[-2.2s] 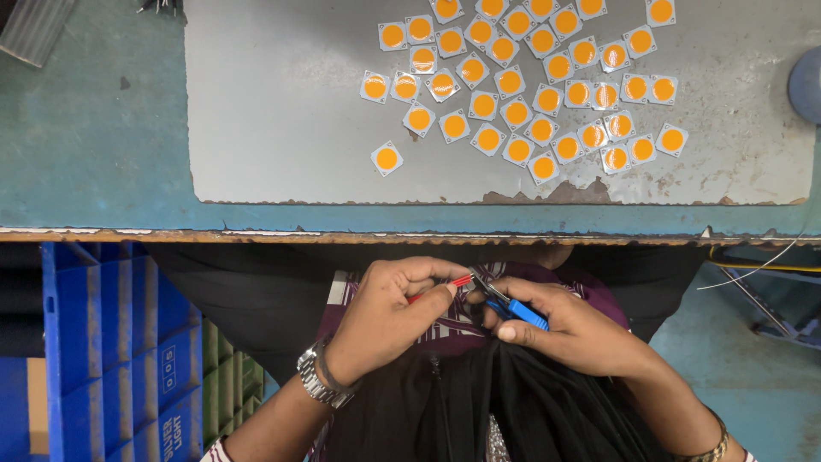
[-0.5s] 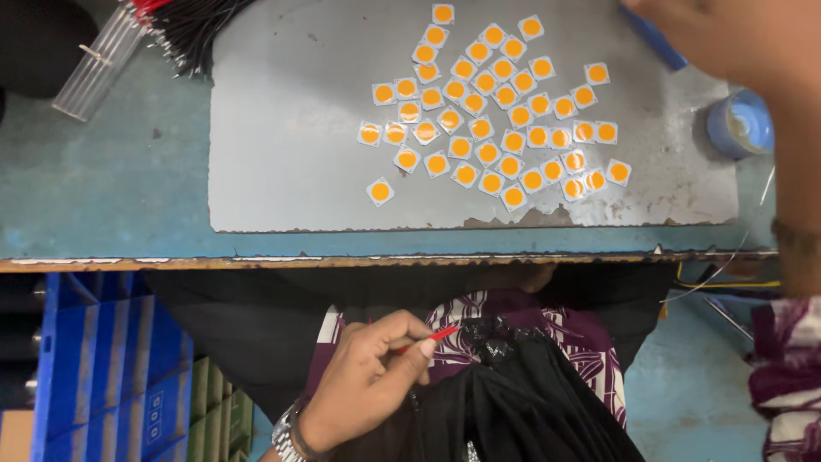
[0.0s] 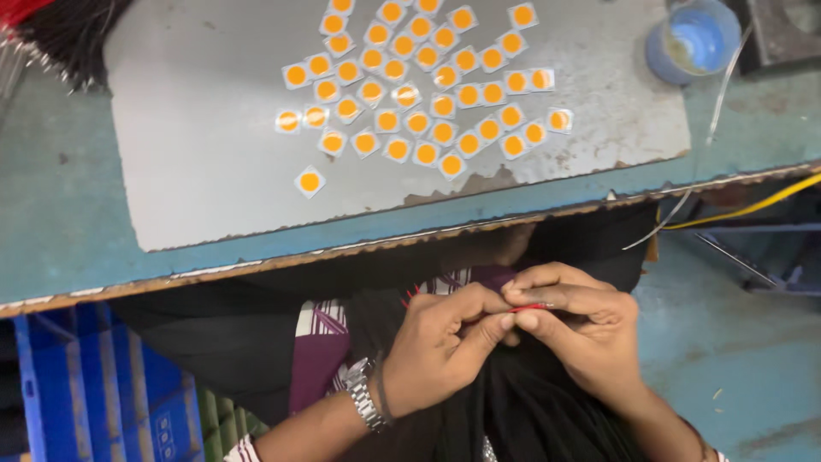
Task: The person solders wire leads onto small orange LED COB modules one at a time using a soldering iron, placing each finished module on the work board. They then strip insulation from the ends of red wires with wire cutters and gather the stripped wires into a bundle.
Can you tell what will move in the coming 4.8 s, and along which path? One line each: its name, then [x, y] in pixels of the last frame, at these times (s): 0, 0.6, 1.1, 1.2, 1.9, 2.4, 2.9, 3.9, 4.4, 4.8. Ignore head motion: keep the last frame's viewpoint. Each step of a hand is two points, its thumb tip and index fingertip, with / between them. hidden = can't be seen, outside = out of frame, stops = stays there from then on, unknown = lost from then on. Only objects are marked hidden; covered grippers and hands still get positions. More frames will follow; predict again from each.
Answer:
small blue flux cup: [693, 41] [693, 41] [566, 256] [560, 263] [532, 276] [542, 269] [529, 275] [631, 44] stops
small bunch of red wires: [494, 312] [459, 299] [472, 304] [481, 300] [475, 298] [477, 294] [471, 296] [309, 271] [224, 258] [212, 233]
left hand: [507, 319]/[510, 317] [467, 306]/[465, 301] [478, 309]/[474, 310] [484, 306]/[476, 310] [488, 296]/[476, 310] [489, 294]/[474, 309] [489, 293]/[477, 305] [163, 229]/[152, 228] [258, 239]/[248, 246] [266, 214]/[256, 214]
right hand: [523, 314]/[515, 294] [627, 97]/outside [543, 279]/[642, 243] [536, 284]/[637, 253] [521, 283]/[609, 278] [530, 278]/[627, 265] [520, 281]/[615, 271] [629, 101]/[735, 7] outside unknown

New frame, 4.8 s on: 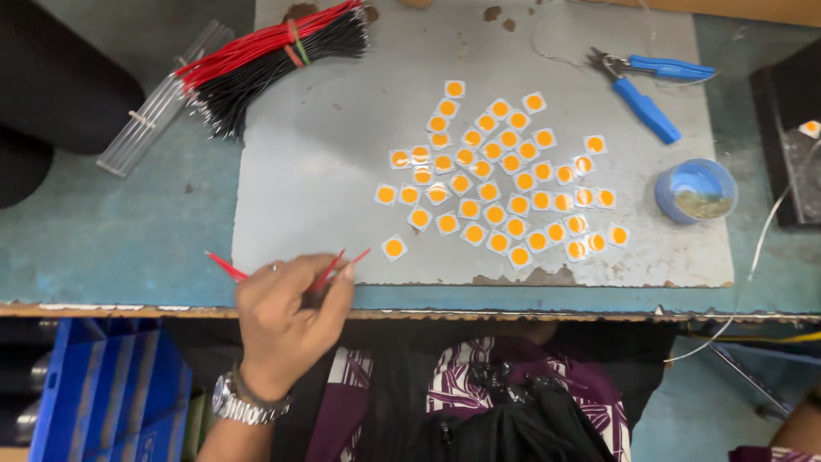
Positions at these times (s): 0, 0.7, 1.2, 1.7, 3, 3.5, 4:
yellow and blue soldering iron: hidden hidden [798, 230] [719, 291] [655, 311] [649, 315] [685, 307]
small bunch of red wires: [295, 280] [385, 292] [379, 290] [388, 310] [389, 294] stops
orange LED COB module: [394, 248] [461, 253] [467, 257] [470, 256] [490, 276] stops
left hand: [344, 271]/[337, 270] [444, 306]/[436, 300] [438, 306]/[429, 303] [468, 308]/[445, 316] [467, 315]/[448, 317] [470, 319]/[452, 315] [472, 316]/[456, 310]

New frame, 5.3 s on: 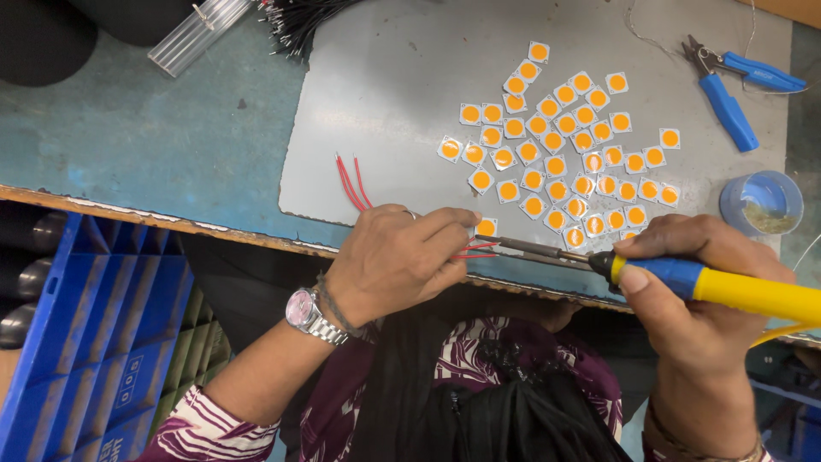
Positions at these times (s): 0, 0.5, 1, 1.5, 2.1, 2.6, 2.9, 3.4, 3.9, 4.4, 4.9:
yellow and blue soldering iron: [629, 271] [632, 270] [629, 272] [632, 268] [641, 268] [720, 265] [811, 286] [806, 293] [673, 260] [573, 197] [548, 191]
small bunch of red wires: [382, 223] [383, 226] [383, 227] [383, 227] [384, 226] [386, 226] [336, 196] [280, 145] [371, 191] [381, 211] [378, 206]
red wire lead: hidden hidden hidden hidden hidden hidden hidden [311, 110] [292, 131] stops
orange LED COB module: [485, 227] [485, 227] [485, 227] [485, 227] [485, 227] [488, 226] [425, 155] [369, 55] [357, 42] stops
orange LED COB module: [508, 191] [508, 191] [508, 191] [508, 191] [508, 191] [508, 191] [508, 191] [508, 191] [508, 191] [508, 191] [484, 229]
left hand: [461, 260]/[452, 241] [465, 259]/[455, 241] [469, 257]/[461, 241] [469, 255]/[462, 238] [470, 254]/[461, 239] [468, 253]/[459, 242] [407, 193]/[398, 185] [345, 117]/[338, 112] [429, 201]/[433, 187] [441, 234]/[439, 225] [438, 231]/[434, 225]
right hand: [632, 270]/[642, 256] [632, 270]/[645, 254] [628, 273]/[640, 258] [631, 266]/[644, 255] [639, 263]/[649, 252] [754, 269]/[742, 261] outside/[797, 309] [806, 348]/[770, 330] [669, 294]/[680, 249] [533, 222]/[549, 186] [495, 241]/[527, 197]

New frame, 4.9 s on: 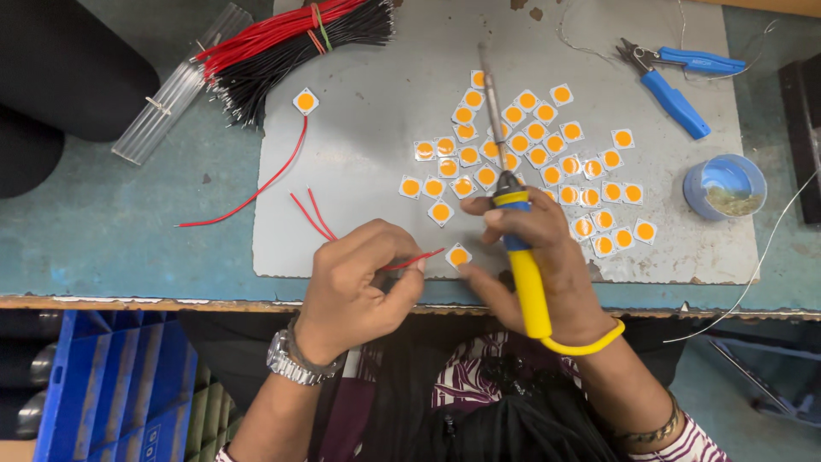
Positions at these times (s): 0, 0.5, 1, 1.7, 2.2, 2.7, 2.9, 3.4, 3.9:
yellow and blue soldering iron: [513, 209] [498, 212] [664, 256] [650, 269] [623, 289] [598, 292] [592, 299] [619, 292] [588, 294]
left hand: [415, 265]/[410, 260] [422, 270]/[419, 262] [429, 278]/[424, 270] [431, 279]/[424, 274] [438, 275]/[428, 269] [437, 274]/[432, 269] [438, 276]/[431, 271] [440, 275]/[438, 265] [441, 280]/[441, 266]
right hand: [474, 264]/[491, 221] [468, 266]/[482, 223] [664, 292]/[693, 238] [675, 271]/[681, 262] [635, 287]/[645, 273] [603, 292]/[615, 274] [593, 296]/[615, 293] [619, 290]/[629, 274] [588, 293]/[602, 281]

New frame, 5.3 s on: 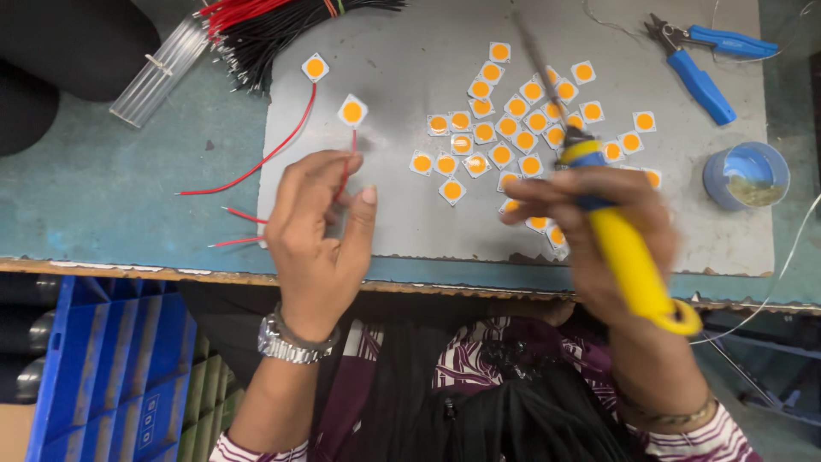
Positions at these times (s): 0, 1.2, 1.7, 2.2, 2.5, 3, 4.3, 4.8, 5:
yellow and blue soldering iron: [586, 166] [539, 213] [521, 208] [566, 218] [691, 249] [647, 286] [633, 288] [616, 295] [613, 297]
small bunch of red wires: [285, 228] [360, 248] [364, 233] [367, 231] [365, 230] [372, 226] stops
red wire lead: [321, 212] [385, 209] stops
orange LED COB module: [353, 112] [387, 143] stops
orange LED COB module: [452, 190] [497, 254] [482, 244] stops
left hand: [366, 193]/[358, 173] [442, 263]/[439, 258] [447, 262]/[443, 253] [451, 259]/[451, 247] [453, 259]/[449, 251] [458, 260]/[468, 236] [458, 256]/[467, 237] [455, 257]/[461, 241] [456, 258]/[461, 241]
right hand: [556, 206]/[566, 179] [501, 267]/[510, 227] [486, 258]/[496, 228] [529, 250]/[538, 223] [716, 294]/[714, 236] [666, 307]/[674, 292] [641, 301]/[654, 278] [623, 300]/[630, 273] [625, 302]/[629, 274]

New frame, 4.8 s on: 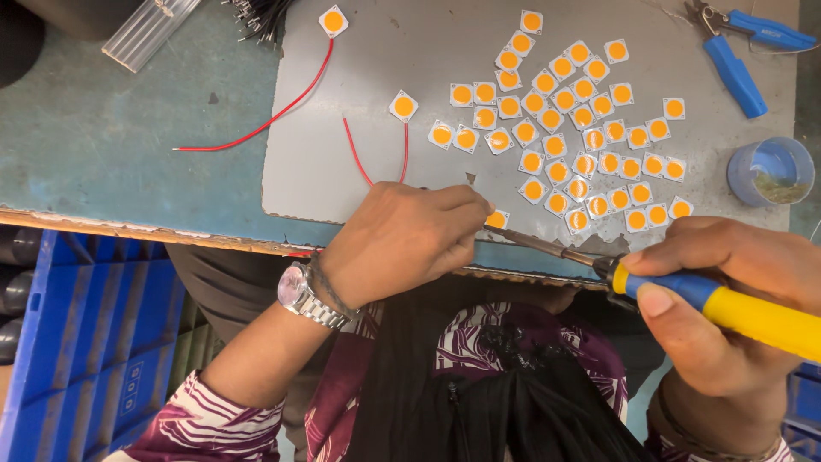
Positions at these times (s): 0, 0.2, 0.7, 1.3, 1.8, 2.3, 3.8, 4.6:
yellow and blue soldering iron: [634, 281] [630, 283] [632, 284] [613, 297] [633, 286] [770, 271] [697, 285] [720, 286]
small bunch of red wires: [378, 196] [379, 196] [377, 196] [376, 196] [378, 196] [337, 198] [281, 104] outside
red wire lead: [272, 122] [272, 122] [272, 122] [272, 122] [272, 122] [272, 122] [292, 101] outside
red wire lead: [403, 177] [403, 177] [403, 177] [403, 177] [403, 177] [403, 177] [301, 105] outside
orange LED COB module: [333, 21] [333, 21] [333, 21] [333, 21] [333, 21] [333, 21] [386, 56] outside
orange LED COB module: [403, 107] [403, 107] [403, 107] [403, 107] [403, 107] [403, 107] [385, 68] outside
orange LED COB module: [495, 219] [495, 219] [495, 219] [495, 219] [495, 219] [478, 182] [383, 72] outside
left hand: [464, 236]/[472, 220] [465, 237]/[471, 220] [463, 238]/[470, 221] [464, 238]/[471, 221] [463, 241]/[470, 221] [436, 207]/[429, 203] [322, 109]/[317, 104] outside
right hand: [643, 286]/[649, 260] [644, 288]/[648, 260] [645, 288]/[653, 264] [620, 301]/[629, 278] [647, 291]/[653, 265] [788, 301]/[759, 281] [718, 317]/[705, 297] [736, 319]/[729, 301]

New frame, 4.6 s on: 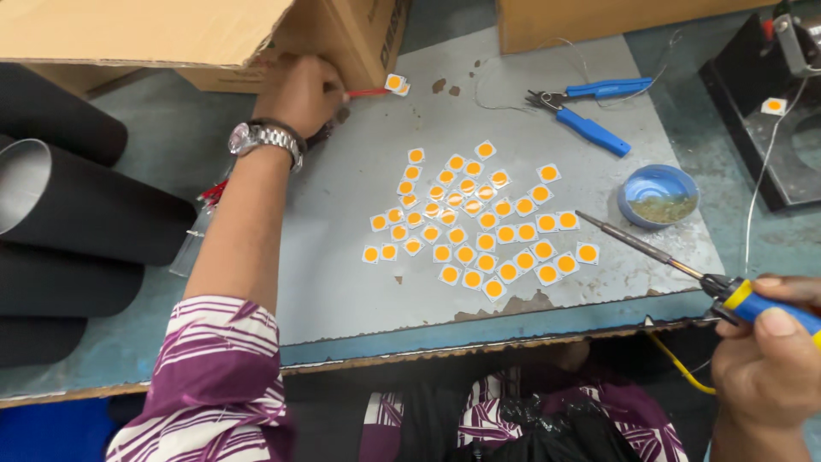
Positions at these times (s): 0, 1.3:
small bunch of red wires: [336, 96] [354, 174]
red wire lead: [336, 95] [335, 146]
red wire lead: [339, 96] [350, 171]
orange LED COB module: [399, 86] [390, 109]
orange LED COB module: [399, 86] [396, 111]
orange LED COB module: [394, 82] [396, 114]
bundle of red and black wires: [221, 193] [178, 307]
left hand: [345, 100]/[342, 96] [212, 315]/[188, 277]
right hand: [776, 332]/[765, 312] outside

